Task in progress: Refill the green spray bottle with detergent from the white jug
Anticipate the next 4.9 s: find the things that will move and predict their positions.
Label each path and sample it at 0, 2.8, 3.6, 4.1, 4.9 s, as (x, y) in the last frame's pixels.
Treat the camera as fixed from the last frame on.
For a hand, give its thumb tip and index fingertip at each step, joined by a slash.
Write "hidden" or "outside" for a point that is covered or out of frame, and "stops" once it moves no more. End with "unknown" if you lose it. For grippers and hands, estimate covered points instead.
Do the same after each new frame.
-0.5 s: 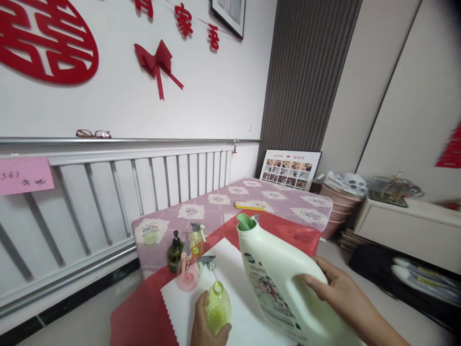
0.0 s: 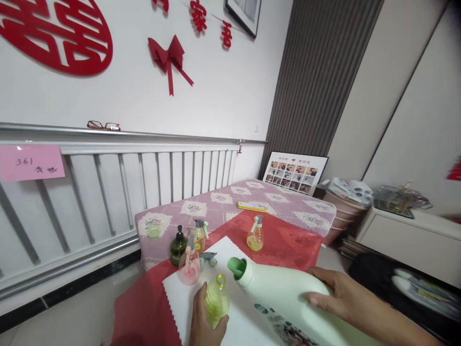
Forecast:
white detergent jug: (294, 306) (303, 301) (307, 302) stops
right hand: (304, 293)/(296, 289) (285, 280)/(292, 277) stops

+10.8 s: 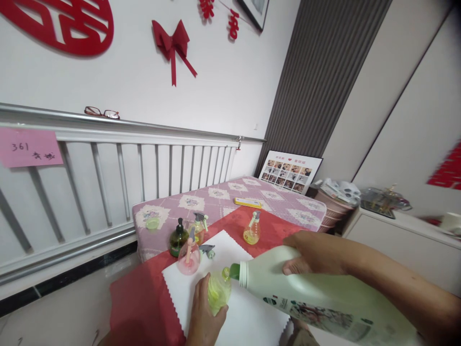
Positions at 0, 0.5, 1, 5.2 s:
white detergent jug: (307, 293) (307, 293) (307, 293) (242, 237)
gray spray head with green trigger: (207, 250) (207, 250) (207, 250) (262, 238)
right hand: (283, 268)/(291, 262) (283, 268)/(291, 262) (283, 269)/(292, 262) (260, 247)/(257, 248)

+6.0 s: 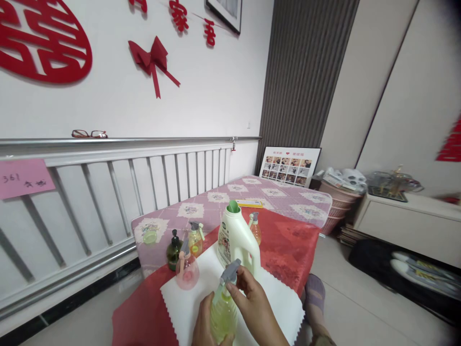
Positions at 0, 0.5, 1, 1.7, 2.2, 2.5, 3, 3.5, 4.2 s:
gray spray head with green trigger: (230, 274) (226, 283) (229, 285) (225, 287) (221, 287) (221, 284) stops
right hand: (228, 282)/(227, 276) (226, 292)/(221, 283) (226, 294)/(222, 282) (223, 295)/(220, 287) (220, 297)/(222, 287) (217, 297)/(220, 294) (223, 305)/(216, 286) (218, 302)/(225, 293) (221, 305)/(221, 278)

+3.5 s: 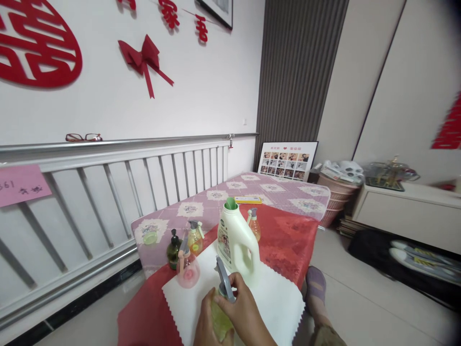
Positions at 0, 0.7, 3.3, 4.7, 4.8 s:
green ribbed spray bottle: (222, 317) (222, 315) hidden (285, 257) (285, 248)
gray spray head with green trigger: (224, 280) (224, 279) hidden (299, 244) (291, 232)
right hand: (219, 298)/(226, 290) (222, 301)/(221, 275) unknown

